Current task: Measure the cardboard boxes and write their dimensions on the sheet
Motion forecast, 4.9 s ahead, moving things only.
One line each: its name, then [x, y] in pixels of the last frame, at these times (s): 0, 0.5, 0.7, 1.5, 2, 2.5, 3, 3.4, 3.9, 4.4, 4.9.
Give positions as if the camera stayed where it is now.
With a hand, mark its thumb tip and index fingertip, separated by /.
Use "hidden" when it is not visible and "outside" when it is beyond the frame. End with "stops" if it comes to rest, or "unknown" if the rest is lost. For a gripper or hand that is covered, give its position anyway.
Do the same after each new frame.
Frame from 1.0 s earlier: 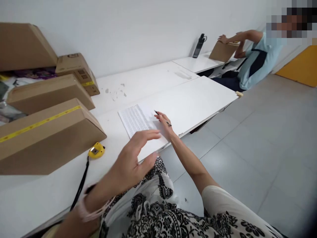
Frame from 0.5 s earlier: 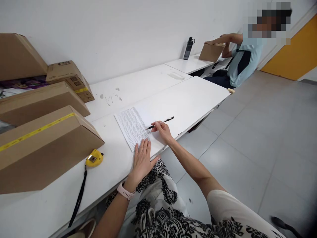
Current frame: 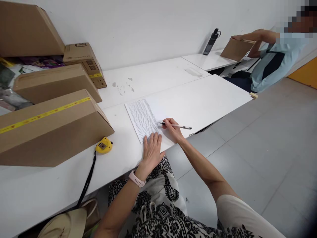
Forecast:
pen with black cap: [175, 126] [173, 120] [173, 120] [172, 121] [172, 121] [173, 121] stops

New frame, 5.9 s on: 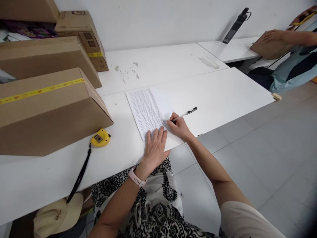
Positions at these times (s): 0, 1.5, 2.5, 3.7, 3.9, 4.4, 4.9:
pen with black cap: [182, 116] [182, 115] [184, 115] [171, 125] [156, 129] stops
yellow tape measure: [101, 138] [101, 138] [101, 138] [101, 138] [101, 138] [105, 140] [112, 183]
left hand: [171, 147]/[166, 131] [171, 147]/[166, 131] [171, 147]/[166, 131] [169, 146]/[164, 132] [136, 140]/[134, 134] [112, 142]/[108, 135] [116, 189]/[111, 169]
right hand: [168, 122]/[172, 123] [168, 122]/[171, 123] [168, 121]/[172, 122] [173, 118]/[166, 113] [178, 116]/[174, 106] [141, 161]/[138, 157] [115, 179]/[118, 171]

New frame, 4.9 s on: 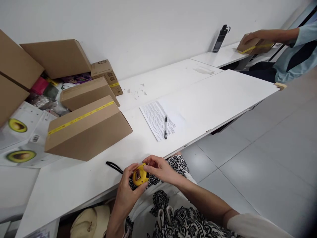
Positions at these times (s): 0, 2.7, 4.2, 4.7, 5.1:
yellow tape measure: [140, 175] [63, 161] [62, 163] [62, 165] [62, 166]
left hand: [144, 180]/[137, 165] [64, 152]/[71, 161] [68, 154]/[74, 163] [73, 154]/[75, 163] [74, 157]/[73, 166]
right hand: [143, 167]/[143, 165] [140, 110]/[147, 113] stops

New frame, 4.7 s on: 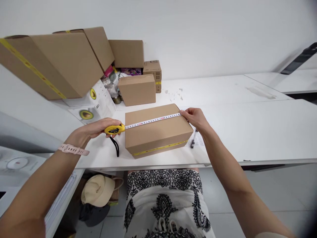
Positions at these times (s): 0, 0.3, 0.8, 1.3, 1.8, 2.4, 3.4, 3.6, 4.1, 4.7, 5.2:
yellow tape measure: [114, 130] [114, 130] [171, 201] [186, 172] [188, 178] [180, 168] [116, 162] [106, 147] [152, 151] [148, 140] [145, 145]
cardboard box with yellow tape stripe: [157, 130] [157, 130] [157, 130] [157, 130] [157, 130] [157, 130] [156, 128] [156, 121] [151, 117] stops
left hand: [122, 125]/[120, 133] [123, 127]/[119, 134] [176, 185]/[178, 174] [185, 152]/[184, 155] [188, 158]/[184, 157] [176, 149]/[182, 148] [110, 149]/[118, 146] [95, 132]/[105, 132] [152, 135]/[162, 140] [148, 127]/[157, 133] [146, 130]/[157, 136]
right hand: [179, 111]/[184, 118] [179, 109]/[184, 115] [161, 101]/[166, 102] [157, 107]/[162, 104] [157, 108]/[160, 104] [155, 108]/[161, 107] [187, 139]/[185, 132] [186, 121]/[187, 114] [174, 98]/[169, 94] [155, 94]/[150, 94] [152, 97]/[154, 102]

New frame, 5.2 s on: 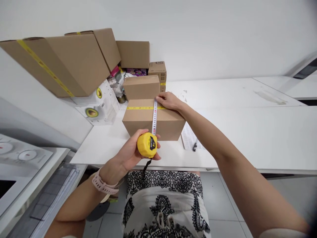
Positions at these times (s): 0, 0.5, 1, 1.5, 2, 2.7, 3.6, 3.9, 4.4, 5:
pen with black cap: [195, 145] [195, 145] [195, 145] [195, 145] [214, 134] [271, 121] [241, 141] [236, 141] [235, 140] [231, 139]
yellow tape measure: [147, 145] [150, 147] [150, 149] [168, 168] [185, 149] [195, 141] [197, 128] stops
left hand: [149, 131]/[159, 137] [150, 132]/[162, 138] [150, 133]/[160, 139] [174, 155]/[177, 156] [189, 142]/[187, 144] [199, 143]/[196, 141] [199, 134]/[202, 127] [204, 141]/[202, 128] stops
right hand: [157, 97]/[157, 102] [152, 103]/[156, 99] [152, 104]/[156, 100] [223, 103]/[223, 108] [210, 133]/[206, 131] [257, 111]/[247, 111] [222, 132]/[219, 138] [214, 137]/[215, 138] [212, 139]/[217, 143] [211, 141]/[215, 144]

